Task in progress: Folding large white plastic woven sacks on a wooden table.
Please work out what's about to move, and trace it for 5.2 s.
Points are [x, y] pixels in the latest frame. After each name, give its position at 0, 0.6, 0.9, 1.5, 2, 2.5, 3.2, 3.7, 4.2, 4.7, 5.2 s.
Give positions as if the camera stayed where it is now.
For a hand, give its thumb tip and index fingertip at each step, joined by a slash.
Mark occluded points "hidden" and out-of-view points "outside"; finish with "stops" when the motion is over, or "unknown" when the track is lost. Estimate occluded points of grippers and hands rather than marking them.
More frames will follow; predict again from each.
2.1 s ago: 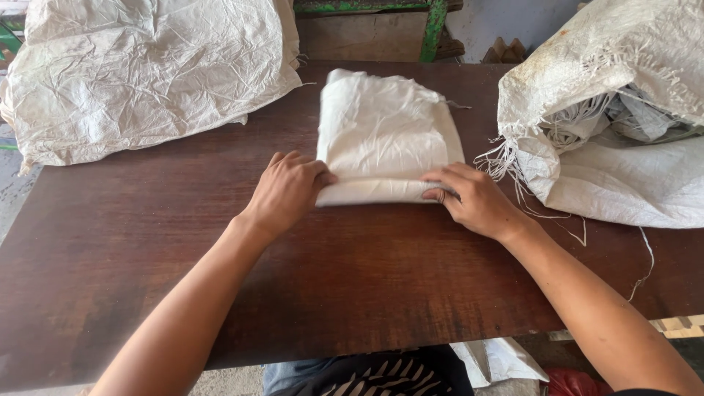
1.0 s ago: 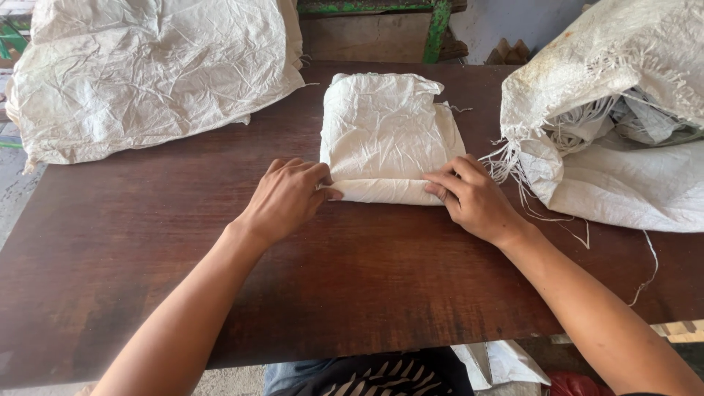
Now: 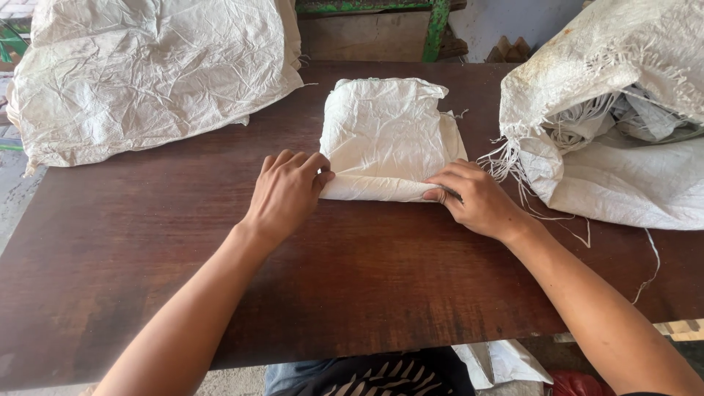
white woven plastic sack: [389, 143] [392, 143] [389, 151] [390, 152] [396, 151] [389, 159] stops
left hand: [329, 173]/[319, 170] [336, 196]/[322, 177] [332, 187]/[325, 185] [334, 179]/[332, 175] [338, 182]/[335, 171] [347, 203]/[338, 187] [341, 179]/[326, 182] [344, 203]/[332, 177] [336, 190]/[336, 174] stops
right hand: [426, 200]/[427, 188] [431, 188]/[428, 183] [429, 190]/[433, 186] [422, 215]/[431, 187] [419, 207]/[430, 181] [423, 199]/[433, 187] [425, 209]/[430, 180] [425, 201]/[429, 177] [427, 197]/[434, 178] [426, 202]/[432, 168] [451, 170]/[435, 172]

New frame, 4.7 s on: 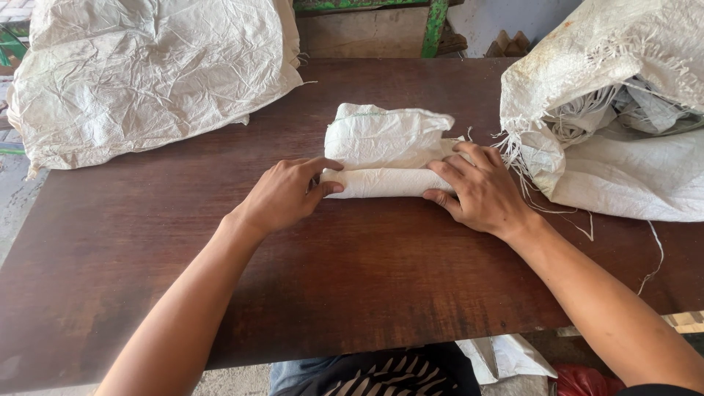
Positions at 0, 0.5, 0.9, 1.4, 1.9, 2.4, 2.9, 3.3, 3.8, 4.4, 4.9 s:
white woven plastic sack: [389, 156] [393, 156] [394, 157] [393, 164] [382, 163] [384, 167] [388, 165] [389, 184] stops
left hand: [340, 188]/[341, 166] [338, 188]/[338, 170] [343, 190]/[335, 172] [343, 181]/[327, 184] [338, 170]/[315, 199] [352, 192]/[345, 171] [339, 185]/[333, 161] [345, 184]/[338, 177] [346, 180]/[337, 174] [354, 188]/[340, 168] [380, 208]/[353, 164]
right hand: [426, 197]/[432, 163] [451, 165]/[435, 166] [454, 160]/[447, 165] [435, 182]/[441, 180] [422, 204]/[422, 164] [426, 193]/[422, 174] [427, 192]/[426, 173] [437, 187]/[429, 175] [427, 192]/[426, 173] [421, 214]/[419, 181] [418, 193]/[416, 175]

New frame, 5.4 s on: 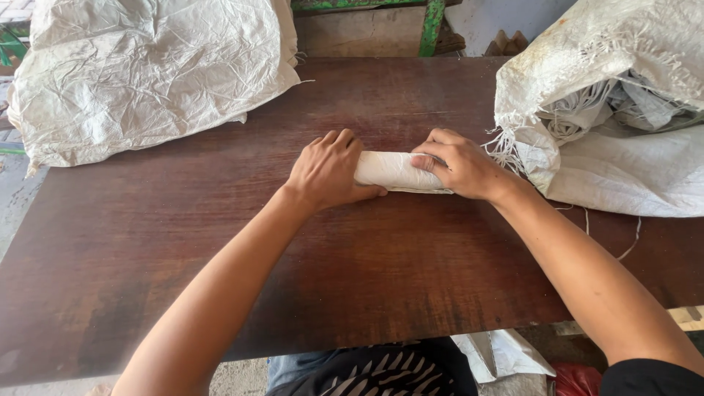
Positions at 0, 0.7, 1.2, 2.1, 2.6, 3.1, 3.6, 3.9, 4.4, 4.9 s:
white woven plastic sack: [389, 172] [390, 161] [387, 158] [387, 141] [388, 142] [386, 135] [372, 139] [374, 136] stops
left hand: [384, 194]/[353, 153] [378, 189]/[355, 137] [383, 191]/[358, 132] [375, 156]/[361, 121] [360, 149]/[391, 118] [370, 145]/[362, 96] [333, 144]/[333, 125] [324, 136]/[330, 122] [325, 127]/[319, 119] [327, 140]/[321, 119]
right hand: [413, 165]/[413, 159] [409, 151]/[411, 143] [401, 188]/[410, 136] [403, 158]/[393, 119] [402, 164]/[392, 123] [399, 163]/[394, 118] [395, 160]/[397, 121] [397, 157]/[400, 119] [398, 152]/[402, 119] [400, 151]/[402, 119]

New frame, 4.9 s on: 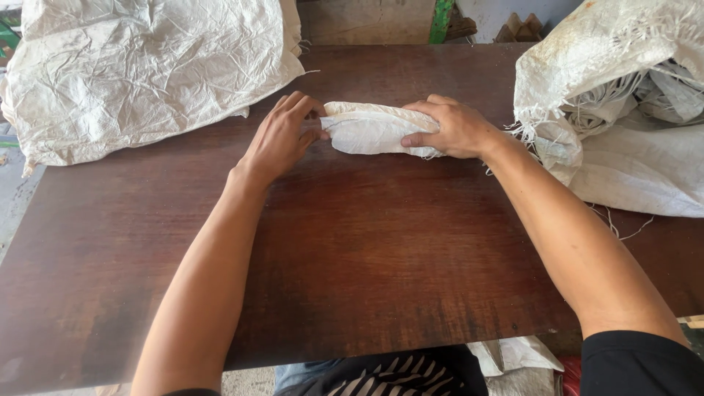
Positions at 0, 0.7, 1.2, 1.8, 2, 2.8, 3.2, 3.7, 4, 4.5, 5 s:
white woven plastic sack: [381, 129] [382, 129] [384, 129] [385, 123] [385, 122] [386, 119] [386, 120] [392, 138] stops
left hand: [328, 135]/[321, 113] [339, 130]/[333, 110] [350, 142]/[335, 121] [340, 118]/[335, 112] [332, 130]/[326, 111] [325, 113]/[323, 108] [350, 130]/[332, 109] [349, 141]/[349, 98] [366, 142]/[364, 114] [360, 126]/[371, 105] [354, 129]/[373, 106]
right hand: [404, 146]/[407, 111] [405, 140]/[408, 111] [402, 140]/[403, 112] [401, 136]/[406, 108] [402, 134]/[407, 107] [401, 131]/[407, 107] [401, 133]/[406, 107] [406, 148]/[402, 134] [409, 153]/[417, 123] [423, 129]/[408, 115] [428, 137]/[414, 133]

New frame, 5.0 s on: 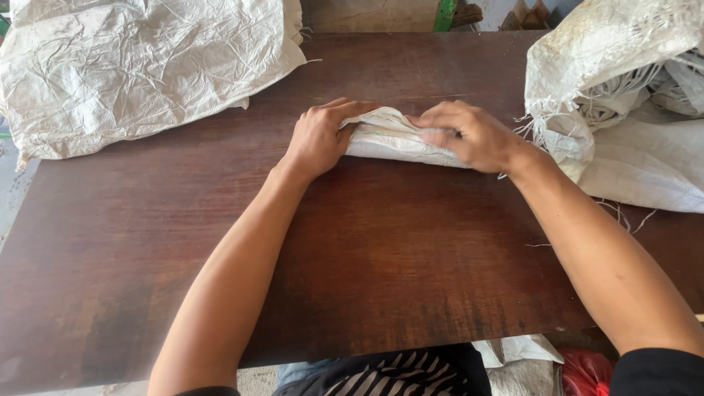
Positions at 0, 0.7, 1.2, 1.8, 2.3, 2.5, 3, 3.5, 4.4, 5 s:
white woven plastic sack: [396, 137] [389, 140] [396, 139] [393, 144] [394, 142] [393, 140] [407, 143] [534, 186] outside outside
left hand: [356, 126]/[376, 103] [369, 131]/[370, 107] [361, 123]/[374, 104] [355, 134]/[374, 122] [376, 157]/[372, 131] [375, 147]/[368, 133] [385, 149]/[384, 119] [493, 175]/[496, 149] [602, 111]/[624, 85] [590, 198]/[589, 179]
right hand: [432, 135]/[417, 130] [414, 132]/[411, 110] [422, 131]/[412, 114] [420, 130]/[412, 125] [404, 161]/[412, 129] [405, 152]/[410, 128] [413, 149]/[419, 135] [530, 212]/[540, 184] [702, 105]/[678, 113] [661, 57]/[654, 57]

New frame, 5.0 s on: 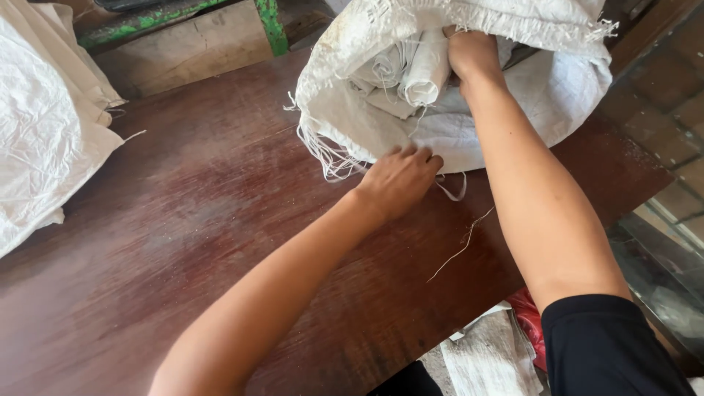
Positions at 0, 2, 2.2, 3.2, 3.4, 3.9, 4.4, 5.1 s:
white woven plastic sack: [427, 68] outside stops
white woven plastic sack: [35, 137] [35, 137] outside outside outside [64, 289] [50, 308] [101, 285]
left hand: [433, 191]/[427, 171] [30, 234]/outside outside [140, 311]/[150, 280] [114, 303]/[90, 262] [91, 309]/[87, 265] outside outside
right hand: [446, 29]/[445, 29] [426, 4]/[430, 18] [340, 138]/[352, 123] [176, 231]/[188, 188] [247, 192]/[246, 136] [229, 250]/[234, 192] [259, 249]/[239, 191] [261, 255]/[238, 194]

